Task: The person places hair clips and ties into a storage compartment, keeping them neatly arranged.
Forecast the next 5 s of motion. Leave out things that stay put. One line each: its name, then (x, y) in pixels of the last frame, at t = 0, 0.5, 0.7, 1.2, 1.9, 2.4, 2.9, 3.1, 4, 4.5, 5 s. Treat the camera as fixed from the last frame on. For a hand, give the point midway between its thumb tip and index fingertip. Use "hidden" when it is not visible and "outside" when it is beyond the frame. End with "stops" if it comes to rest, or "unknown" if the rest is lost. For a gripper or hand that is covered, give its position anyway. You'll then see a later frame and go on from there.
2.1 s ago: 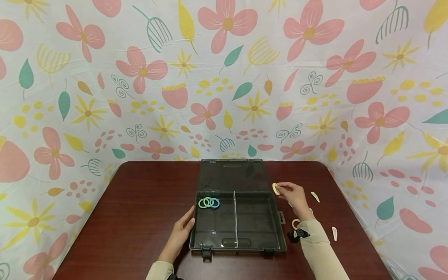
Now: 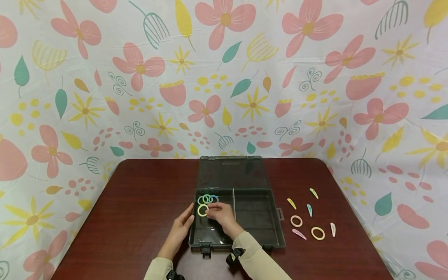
right hand: (214, 209) (211, 213) (211, 214) (212, 212) (228, 196) (259, 189) (288, 192) (299, 196) (331, 216) (329, 222) (325, 228)

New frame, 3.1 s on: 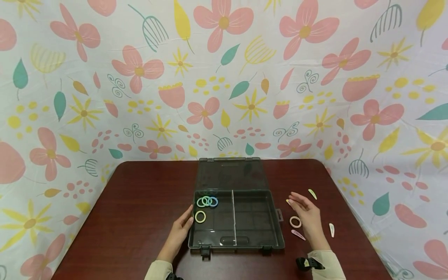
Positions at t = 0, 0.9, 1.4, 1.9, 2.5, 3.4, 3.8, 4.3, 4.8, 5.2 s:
yellow hair tie: (317, 233) (317, 233) (317, 233) (313, 235) (313, 235) (310, 221) (301, 215) (276, 203) (251, 196) (232, 197)
right hand: (298, 197) (330, 216) (328, 222) (324, 228) (325, 231) (319, 216) (310, 210) (287, 200) (263, 195) (244, 195)

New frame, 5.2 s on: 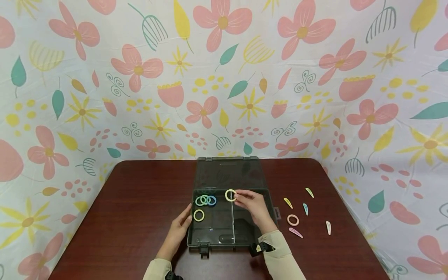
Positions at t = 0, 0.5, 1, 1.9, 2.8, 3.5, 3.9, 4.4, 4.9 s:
yellow hair tie: (230, 195) (210, 203) (202, 210) (203, 213) stops
right hand: (242, 194) (221, 201) (213, 208) (214, 212) (221, 199) (264, 184) (291, 189) (306, 203) (307, 214)

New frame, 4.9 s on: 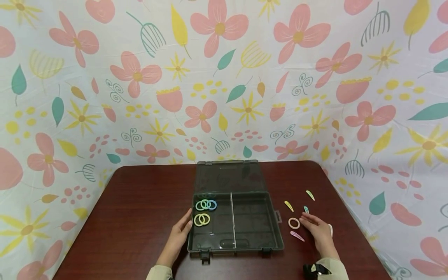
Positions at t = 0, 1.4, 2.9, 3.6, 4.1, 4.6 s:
peach hair tie: (294, 223) (295, 223) (266, 201) (230, 207) (215, 212) (211, 218)
right hand: (308, 216) (306, 220) (276, 198) (241, 203) (225, 210) (219, 213)

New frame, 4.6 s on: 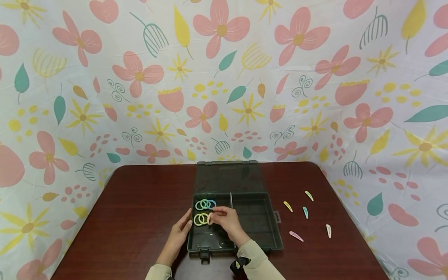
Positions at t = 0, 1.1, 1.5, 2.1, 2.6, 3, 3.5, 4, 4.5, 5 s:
right hand: (219, 213) (218, 216) (219, 217) (221, 213) (220, 208) (232, 198) (267, 185) (294, 191) (297, 198) (296, 202)

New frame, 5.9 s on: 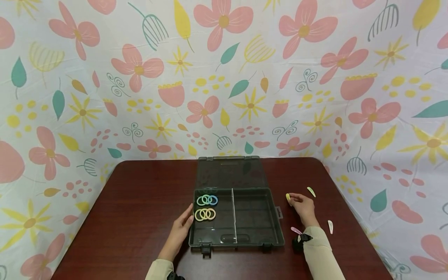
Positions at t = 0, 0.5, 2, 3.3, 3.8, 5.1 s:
yellow hair clip: (288, 198) (287, 190) (242, 196) (235, 201) stops
right hand: (297, 198) (295, 188) (249, 194) (243, 199) (245, 197) (313, 192)

